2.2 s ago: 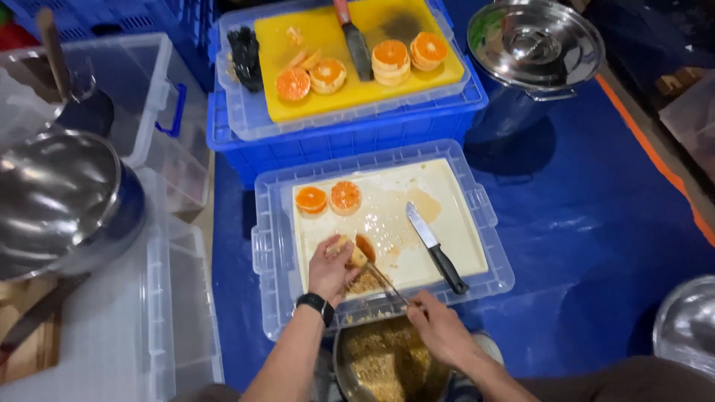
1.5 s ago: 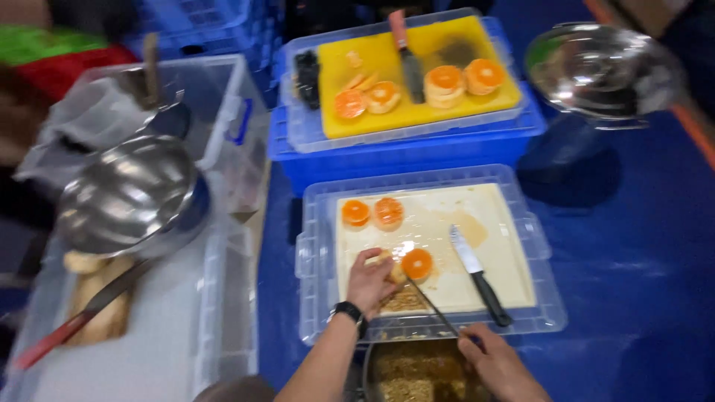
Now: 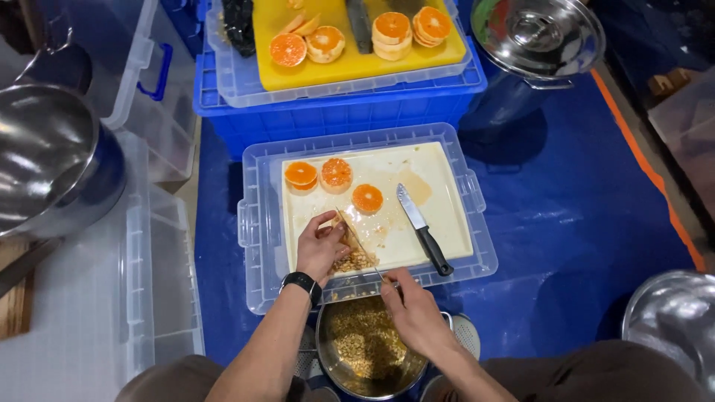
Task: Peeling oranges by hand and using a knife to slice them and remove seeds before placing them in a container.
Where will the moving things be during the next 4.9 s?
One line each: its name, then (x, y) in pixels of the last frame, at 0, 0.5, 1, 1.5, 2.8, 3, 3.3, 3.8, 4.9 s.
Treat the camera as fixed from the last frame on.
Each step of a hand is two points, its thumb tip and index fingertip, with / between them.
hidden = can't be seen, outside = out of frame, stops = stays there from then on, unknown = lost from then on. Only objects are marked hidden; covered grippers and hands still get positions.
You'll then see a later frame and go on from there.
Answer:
wooden-handled knife: (366, 255) (349, 226) (342, 229) (351, 242) (349, 246) (350, 245) (336, 229) (336, 221) (353, 254)
right hand: (384, 287)/(381, 283) (363, 257)/(364, 259) (359, 265)/(365, 268) (368, 273)/(373, 277) (370, 280)/(373, 284) (369, 279)/(372, 282) (356, 255)/(360, 261) (354, 256)/(360, 259) (371, 283)/(378, 290)

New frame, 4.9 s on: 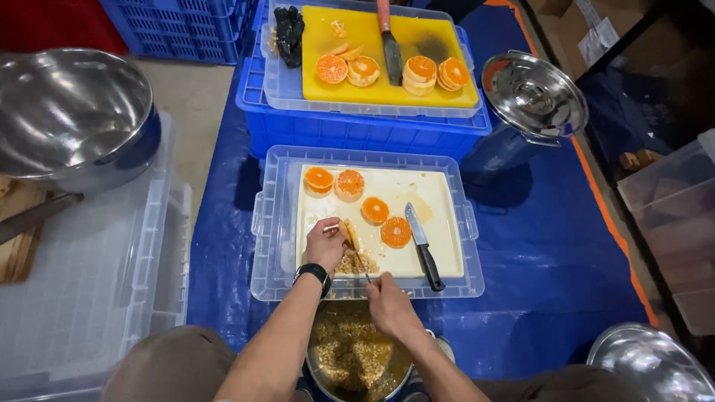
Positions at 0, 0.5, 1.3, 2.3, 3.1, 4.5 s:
wooden-handled knife: (360, 259) (365, 269) (443, 229) (448, 235) stops
black-handled knife: (422, 246) (422, 246) (422, 246) (389, 255) (396, 260) (414, 259)
peeled orange piece: (346, 234) (345, 232) (337, 244) (341, 241) (352, 241) (328, 207)
round orange slice: hidden hidden (366, 227) (366, 227) (366, 227) (364, 243)
left hand: (342, 234)/(339, 222) (341, 233)/(346, 216) (334, 239)/(328, 230) (337, 241)/(336, 230) (348, 241)/(351, 232) (361, 245)/(355, 236)
right hand: (371, 289)/(375, 298) (387, 298)/(387, 312) (444, 259)/(455, 253) (405, 268)/(399, 265) (406, 266)/(403, 266) (428, 271)/(424, 267)

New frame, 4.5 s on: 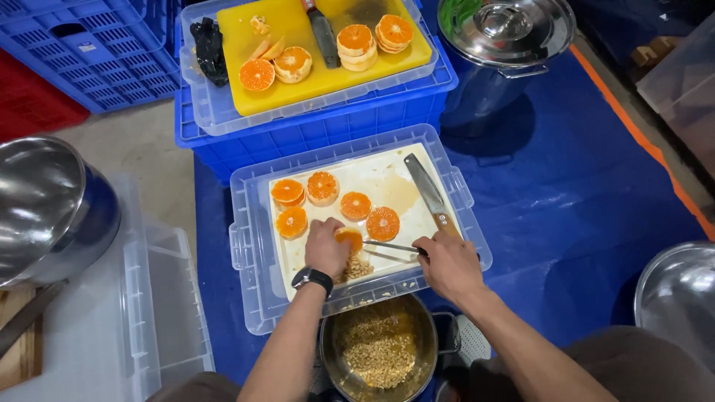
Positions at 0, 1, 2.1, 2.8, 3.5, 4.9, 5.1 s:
black-handled knife: (400, 247) (391, 252) (385, 253) (394, 273) (389, 260) hidden hidden
round orange slice: (349, 239) (343, 242) (341, 232) (342, 236) (318, 234) hidden hidden
left hand: (348, 241)/(341, 232) (342, 237)/(337, 232) (350, 231)/(334, 228) (355, 236)/(341, 234) (315, 235)/(307, 224) (489, 244)/(499, 223) (642, 304)/(663, 280)
right hand: (420, 253)/(417, 249) (410, 258)/(406, 253) (394, 269)/(390, 273) (391, 275)/(395, 279) (410, 265)/(410, 267) (455, 247)/(449, 225) (462, 222)/(453, 201)

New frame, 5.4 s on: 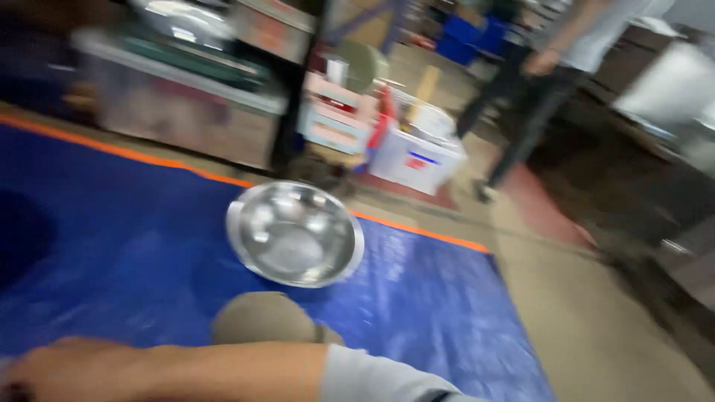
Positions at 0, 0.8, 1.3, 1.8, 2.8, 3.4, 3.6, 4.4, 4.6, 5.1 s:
left hand: (312, 250)/(301, 228) (105, 297)/(84, 296) outside outside outside outside outside outside outside outside
right hand: (41, 400)/(24, 398) (200, 257)/(186, 245) outside outside outside outside outside outside outside (91, 395)/(100, 377)

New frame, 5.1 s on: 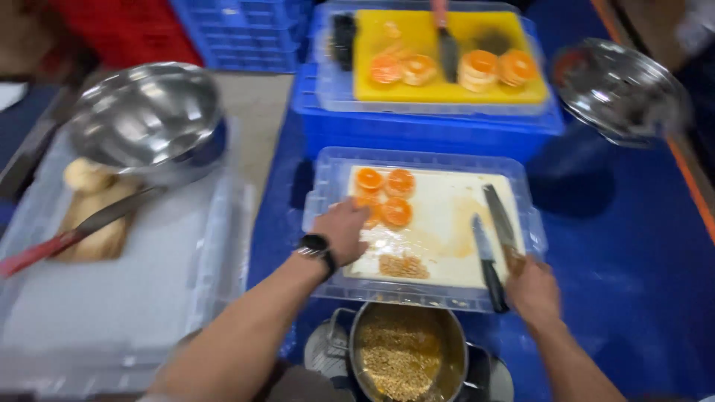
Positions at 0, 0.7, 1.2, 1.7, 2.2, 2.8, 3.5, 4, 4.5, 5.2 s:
wooden-handled knife: (504, 232) (25, 383) outside (260, 275) (502, 316) (514, 290) (475, 263) (466, 258) (471, 294) (470, 281)
whole peeled orange: hidden hidden outside (166, 237) (434, 277) (441, 263) (437, 252) (441, 255) (444, 253) (435, 253)
left hand: (377, 239)/(379, 211) outside outside (220, 258)/(186, 216) (440, 295)/(433, 262) (458, 263)/(439, 245) (450, 257)/(434, 242) (449, 259)/(440, 243) (447, 258)/(438, 240) (444, 253)/(437, 241)
right hand: (528, 270)/(534, 269) (187, 338)/(165, 312) outside (336, 302)/(339, 267) (483, 359)/(483, 348) (478, 321)/(474, 324) (468, 283)/(458, 300) (465, 280)/(456, 304) (468, 320)/(461, 343) (465, 305)/(455, 322)

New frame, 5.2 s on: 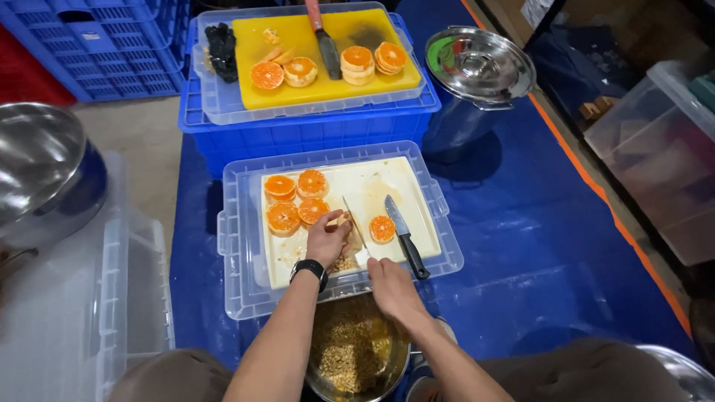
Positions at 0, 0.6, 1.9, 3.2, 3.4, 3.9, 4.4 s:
wooden-handled knife: (357, 229) (348, 230) (347, 226) (355, 226) (348, 215) (348, 222) (353, 238)
right hand: (371, 259)/(369, 278) (365, 268)/(367, 284) (361, 258)/(361, 277) (358, 249)/(358, 267) (355, 247)/(355, 266) (355, 244)/(356, 261) (359, 261)/(362, 274)

